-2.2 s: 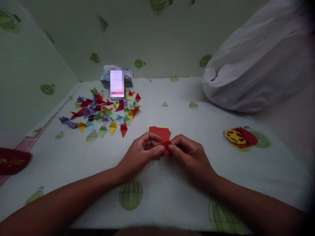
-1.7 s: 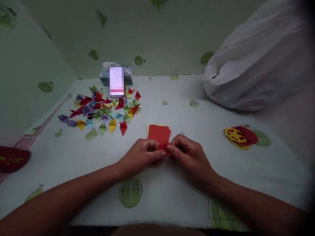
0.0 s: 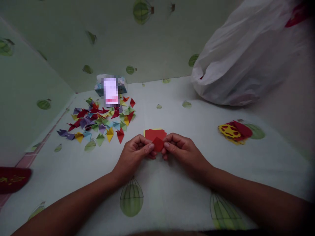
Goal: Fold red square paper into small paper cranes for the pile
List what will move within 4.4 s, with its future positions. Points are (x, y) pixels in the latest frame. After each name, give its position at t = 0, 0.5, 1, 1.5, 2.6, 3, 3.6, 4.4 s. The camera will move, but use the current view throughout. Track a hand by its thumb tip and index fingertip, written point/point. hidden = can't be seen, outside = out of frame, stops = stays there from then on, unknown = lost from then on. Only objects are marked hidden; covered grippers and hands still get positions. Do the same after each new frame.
folded red paper: (158, 144) (158, 144) (158, 147) (157, 147) (158, 147) (159, 148) (159, 155) (158, 150)
left hand: (156, 144)/(151, 148) (157, 145)/(150, 148) (159, 149)/(155, 142) (158, 146)/(153, 148) (160, 149)/(154, 151) (158, 149)/(156, 149) (160, 151)/(155, 155) (158, 148)/(154, 152)
right hand: (163, 143)/(164, 147) (161, 146)/(166, 147) (162, 146)/(165, 151) (161, 148)/(166, 150) (162, 149)/(166, 151) (163, 150)/(167, 153) (159, 151)/(165, 157) (159, 152)/(166, 163)

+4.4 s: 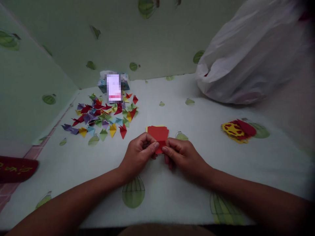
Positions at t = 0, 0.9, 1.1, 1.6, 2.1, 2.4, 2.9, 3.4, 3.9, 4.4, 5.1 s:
left hand: (161, 144)/(156, 148) (164, 150)/(159, 155) (165, 152)/(155, 157) (159, 144)/(156, 153) (157, 143)/(155, 149) (161, 145)/(157, 148) (160, 145)/(155, 138) (160, 146)/(155, 137) (165, 152)/(161, 138) (161, 147)/(160, 140) (157, 143)/(156, 142)
right hand: (161, 148)/(168, 159) (162, 147)/(168, 158) (162, 146)/(168, 157) (160, 150)/(162, 159) (160, 151)/(165, 161) (162, 147)/(166, 152) (165, 143)/(168, 146) (163, 145)/(168, 145) (165, 143)/(168, 148) (164, 142)/(169, 147) (158, 153)/(160, 146)

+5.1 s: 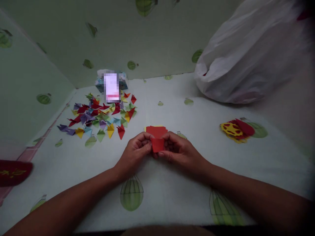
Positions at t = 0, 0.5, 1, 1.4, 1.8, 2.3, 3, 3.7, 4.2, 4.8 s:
right hand: (157, 154)/(159, 147) (158, 151)/(160, 149) (159, 150)/(161, 150) (157, 152)/(160, 150) (161, 146)/(162, 151) (160, 149)/(162, 151) (162, 146)/(166, 149) (164, 144)/(168, 146) (164, 145)/(167, 148) (163, 145)/(165, 149)

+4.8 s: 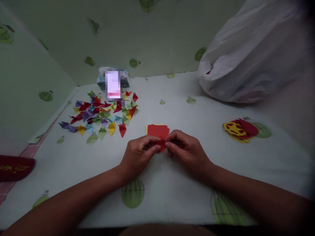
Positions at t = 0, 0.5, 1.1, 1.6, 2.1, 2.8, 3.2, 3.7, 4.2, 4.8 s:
left hand: (160, 145)/(161, 143) (158, 145)/(161, 142) (159, 143)/(160, 144) (166, 152)/(164, 143) (161, 146)/(160, 143) (158, 145)/(158, 143) (159, 142)/(158, 142) (163, 145)/(157, 144) (158, 141)/(159, 149) (161, 145)/(157, 142)
right hand: (165, 143)/(167, 147) (165, 143)/(163, 144) (164, 142)/(168, 148) (164, 140)/(170, 148) (164, 140)/(166, 141) (165, 146)/(167, 146) (165, 146)/(166, 146) (163, 145)/(169, 149) (165, 143)/(169, 152) (164, 143)/(168, 144)

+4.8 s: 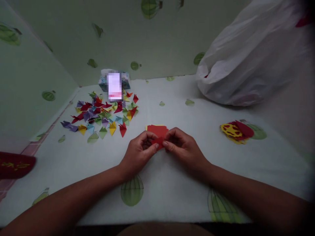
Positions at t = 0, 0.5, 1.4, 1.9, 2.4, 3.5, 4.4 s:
folded red paper: (158, 142) (159, 143) (160, 148) (160, 149) (159, 147) stops
left hand: (160, 144)/(157, 141) (161, 145)/(157, 139) (161, 146)/(160, 146) (161, 143)/(161, 148) (161, 142)/(159, 146) (161, 144)/(160, 147) (159, 144)/(159, 143)
right hand: (163, 142)/(167, 143) (163, 143)/(168, 145) (164, 145)/(164, 147) (164, 145)/(164, 149) (162, 143)/(163, 148) (163, 143)/(165, 149) (164, 143)/(167, 148)

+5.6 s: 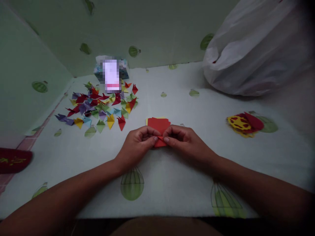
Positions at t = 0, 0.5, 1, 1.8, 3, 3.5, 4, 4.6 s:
left hand: (160, 138)/(160, 136) (163, 137)/(161, 141) (163, 138)/(160, 143) (163, 140)/(159, 143) (161, 139)/(160, 142) (163, 140)/(159, 137) (159, 138)/(156, 135) (158, 137)/(159, 133)

